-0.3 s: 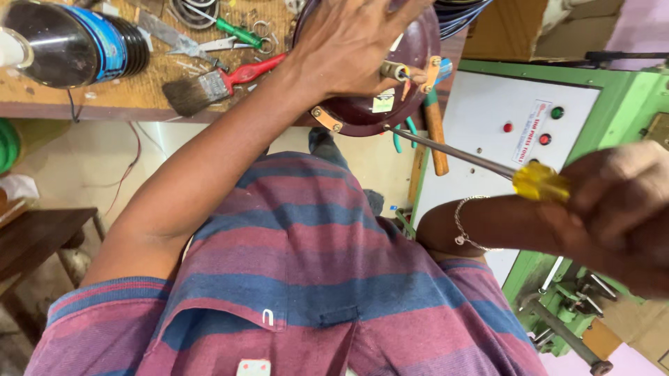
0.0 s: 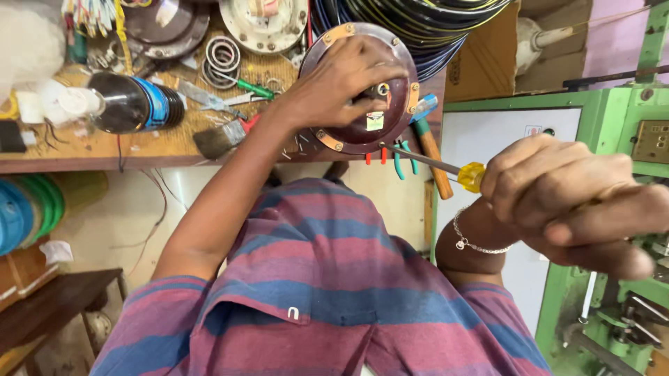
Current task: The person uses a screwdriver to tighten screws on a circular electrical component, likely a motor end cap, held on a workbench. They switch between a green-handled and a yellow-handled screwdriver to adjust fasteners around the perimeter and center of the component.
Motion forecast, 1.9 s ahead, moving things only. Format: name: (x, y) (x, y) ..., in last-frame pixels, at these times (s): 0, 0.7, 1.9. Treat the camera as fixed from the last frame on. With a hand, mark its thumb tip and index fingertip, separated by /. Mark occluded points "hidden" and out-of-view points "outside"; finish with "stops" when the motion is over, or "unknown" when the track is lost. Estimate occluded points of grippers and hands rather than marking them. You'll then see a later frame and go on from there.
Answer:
yellow-handled screwdriver: (470, 176) (477, 188) (542, 35)
left hand: (384, 109)/(402, 70) (366, 112)/(383, 61) (387, 44)/(393, 33)
right hand: (642, 269)/(571, 226) (645, 253)/(581, 228) outside

